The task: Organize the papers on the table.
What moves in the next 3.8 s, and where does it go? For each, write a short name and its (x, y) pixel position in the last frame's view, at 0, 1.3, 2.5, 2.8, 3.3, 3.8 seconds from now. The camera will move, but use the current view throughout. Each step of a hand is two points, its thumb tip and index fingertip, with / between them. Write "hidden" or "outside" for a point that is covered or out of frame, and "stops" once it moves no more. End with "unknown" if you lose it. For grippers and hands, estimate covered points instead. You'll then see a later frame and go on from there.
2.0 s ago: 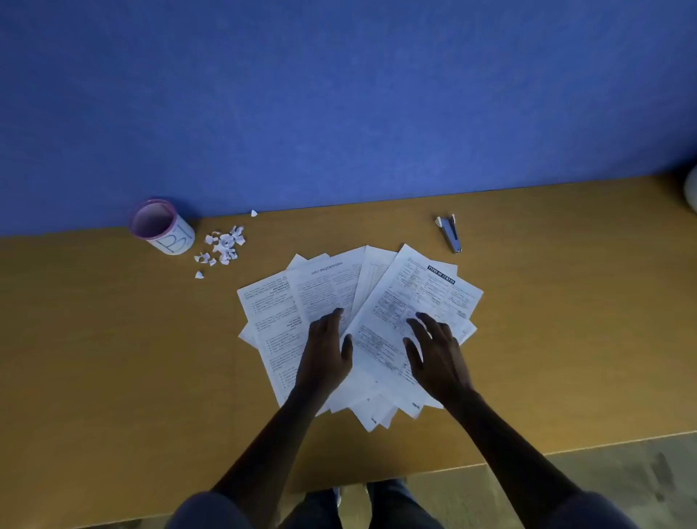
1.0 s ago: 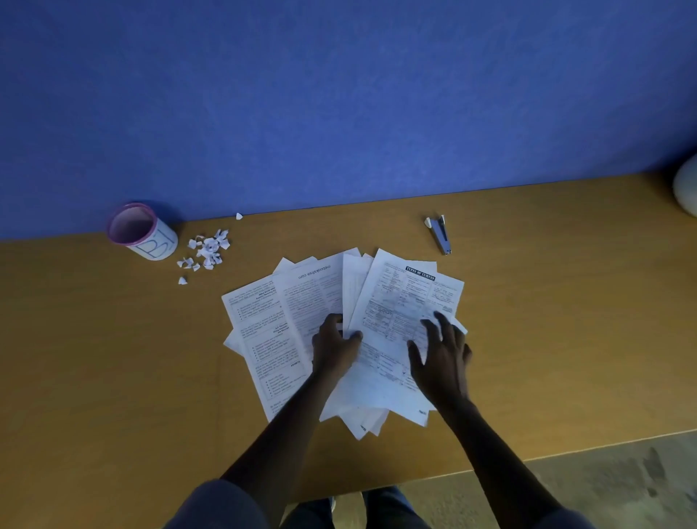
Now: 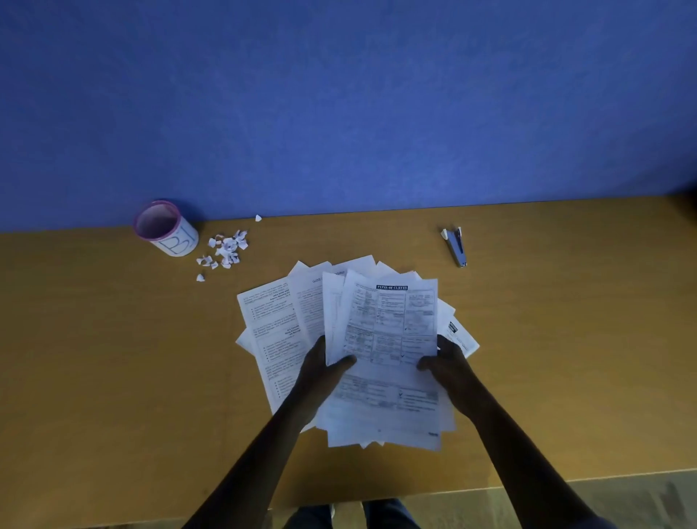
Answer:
stack of printed papers: (387, 354) (408, 338) (369, 346) (373, 351) (432, 328) (418, 339)
printed sheet with small heading: (309, 308) (324, 316) hidden hidden hidden hidden
printed sheet with text paragraphs: (281, 340) (281, 340) (281, 340) (281, 340) (281, 340) (301, 339)
left hand: (355, 354)/(347, 328) (337, 336)/(320, 342) (336, 344)/(331, 325) (344, 359)/(333, 326) (360, 350)/(326, 321) (325, 334)/(278, 320)
right hand: (421, 370)/(410, 344) (439, 359)/(432, 335) (393, 353)/(390, 333) (395, 361)/(391, 338) (454, 347)/(448, 330) (444, 355)/(440, 338)

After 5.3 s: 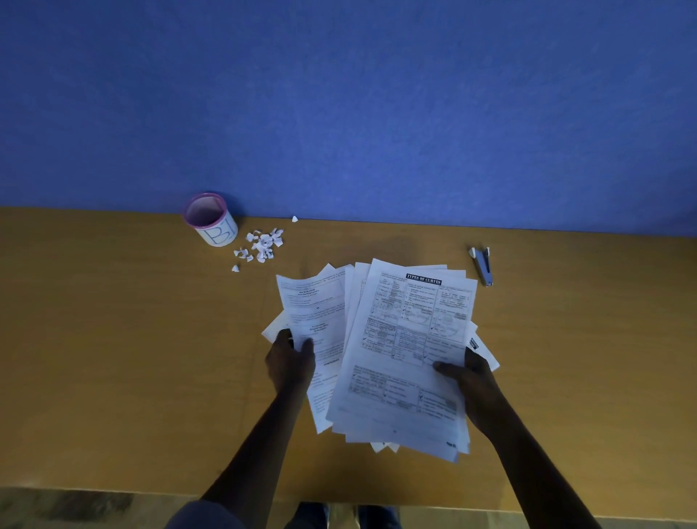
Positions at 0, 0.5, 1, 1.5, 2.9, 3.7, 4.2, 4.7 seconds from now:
stack of printed papers: (403, 353) (391, 335) (392, 347) (383, 352) (359, 342) (374, 335) (384, 333) (388, 330)
printed sheet with text paragraphs: (321, 340) (313, 312) hidden hidden hidden hidden hidden hidden
white printed sheet: (463, 325) (463, 325) (463, 325) (463, 325) (432, 320) hidden hidden hidden
left hand: (310, 340)/(299, 336) (338, 332)/(335, 309) (351, 334)/(346, 311) (356, 344)/(346, 312) (325, 339)/(317, 311) (340, 325)/(335, 298) (335, 299)/(359, 312) (353, 319)/(346, 290)
right hand: (435, 369)/(431, 345) (422, 350)/(418, 325) (421, 363)/(418, 334) (413, 352)/(418, 329) (430, 354)/(433, 353) (412, 314)/(433, 304) (415, 321)/(417, 289) (425, 328)/(425, 305)

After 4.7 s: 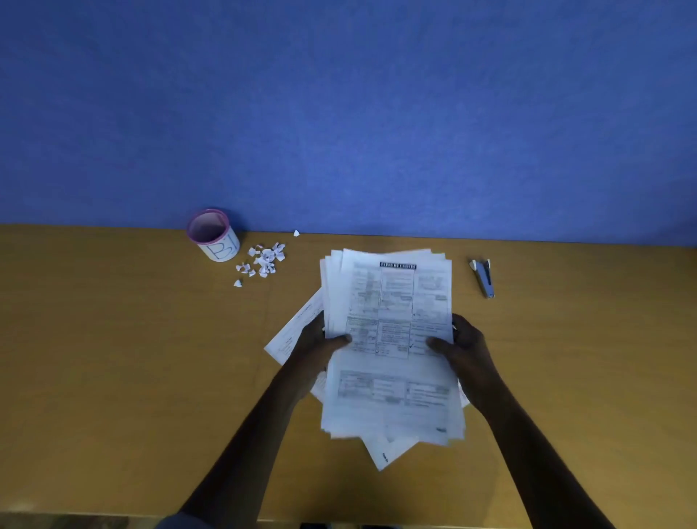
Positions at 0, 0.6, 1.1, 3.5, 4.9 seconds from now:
stack of printed papers: (392, 345) (393, 313) (394, 310) (355, 332) (414, 326)
printed sheet with dark text blocks: (387, 450) (387, 450) (387, 450) (440, 354) hidden
left hand: (357, 335)/(350, 305) (356, 324)/(346, 295) (353, 321)/(354, 298) (321, 336)/(319, 310) (358, 325)/(361, 309)
right hand: (429, 343)/(428, 320) (428, 336)/(424, 309) (429, 331)/(426, 306) (446, 364)/(473, 352) (451, 311)/(441, 292)

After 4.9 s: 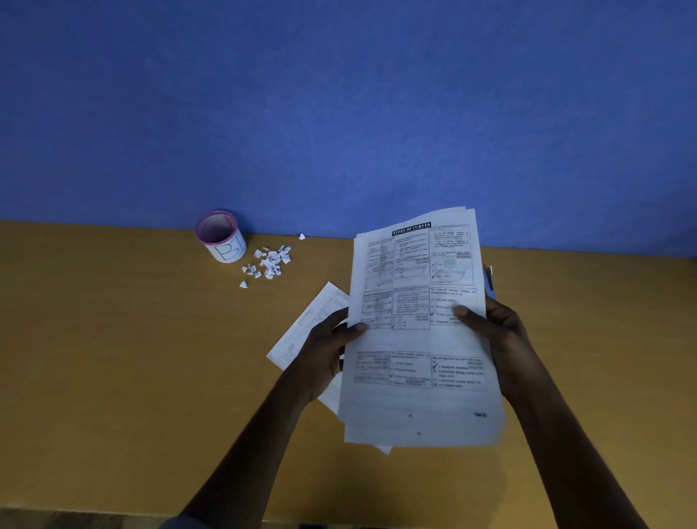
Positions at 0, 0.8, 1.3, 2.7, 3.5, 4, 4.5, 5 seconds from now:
stack of printed papers: (419, 327) (396, 335) (404, 328) (400, 343) (407, 352) (403, 357) (391, 365) (383, 353)
faintly printed white sheet: (310, 333) (310, 333) (325, 344) (338, 332) (347, 333) (341, 360) hidden hidden
left hand: (365, 325)/(367, 311) (322, 322)/(321, 322) (323, 376)/(274, 336) (331, 366)/(313, 350) (341, 359)/(331, 355) (338, 348)/(340, 345) (361, 356)/(354, 338) (347, 345)/(348, 328)
right hand: (457, 313)/(446, 294) (428, 341)/(422, 314) (437, 335)/(430, 312) (432, 350)/(425, 328) (439, 357)/(433, 336) (436, 363)/(431, 343) (418, 369)/(419, 347) (422, 357)/(417, 341)

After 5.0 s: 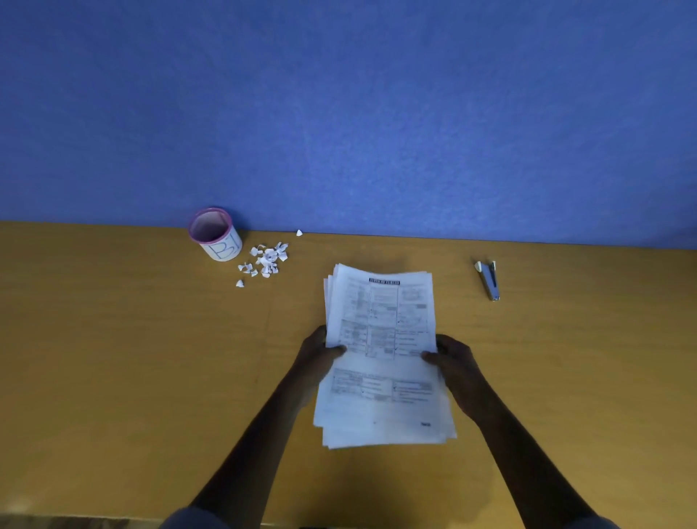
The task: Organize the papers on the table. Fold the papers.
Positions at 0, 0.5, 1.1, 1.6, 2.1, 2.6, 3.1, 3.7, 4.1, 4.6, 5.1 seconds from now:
stack of printed papers: (382, 354) (380, 299) (378, 307) (381, 309) (380, 303) (371, 285) (402, 292) (392, 299) stops
left hand: (345, 347)/(346, 328) (332, 303)/(330, 281) (332, 312)/(339, 294) (332, 313)/(338, 292) (330, 307)/(337, 287) (330, 294)/(318, 273) (335, 285)/(339, 274) (322, 296)/(326, 287) (323, 300)/(328, 285) (328, 301)/(337, 288) (330, 303)/(337, 292)
right hand: (423, 358)/(417, 342) (421, 319)/(420, 296) (418, 323)/(407, 293) (420, 320)/(413, 296) (424, 310)/(414, 285) (435, 283)/(432, 266) (420, 288)/(406, 271) (456, 300)/(457, 283) (446, 301)/(449, 283) (450, 305)/(448, 283) (448, 307)/(446, 287)

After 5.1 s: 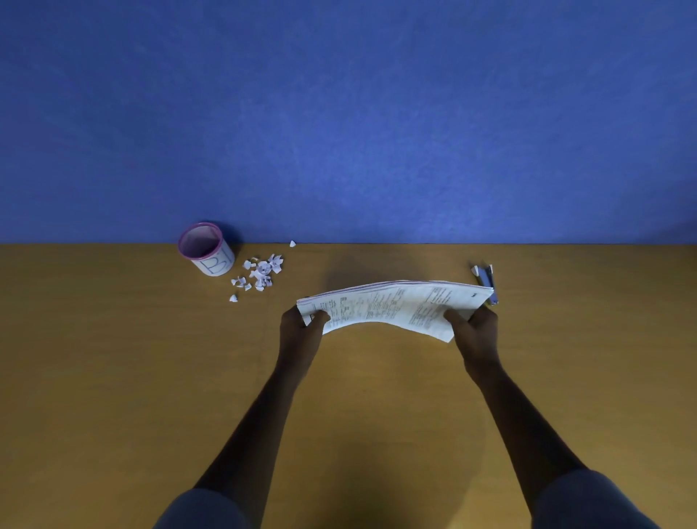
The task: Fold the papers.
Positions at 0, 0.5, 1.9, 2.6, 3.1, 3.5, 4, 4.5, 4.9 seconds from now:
stack of printed papers: (392, 305) (390, 302) (378, 291) (380, 292) (380, 282) (408, 291) (402, 306) (401, 300) (397, 299)
left hand: (327, 316)/(333, 305) (322, 318)/(329, 306) (334, 272)/(340, 262) (336, 285)/(340, 268) (330, 278)/(324, 259) (338, 284)/(329, 255) (339, 310)/(340, 304) (330, 312)/(335, 299) (326, 316)/(331, 305)
right hand: (447, 315)/(444, 295) (445, 316)/(444, 300) (429, 284)/(451, 247) (429, 289)/(430, 270) (436, 273)/(436, 261) (432, 279)/(414, 261) (411, 301)/(401, 285) (412, 300)/(406, 283) (412, 302)/(400, 284)

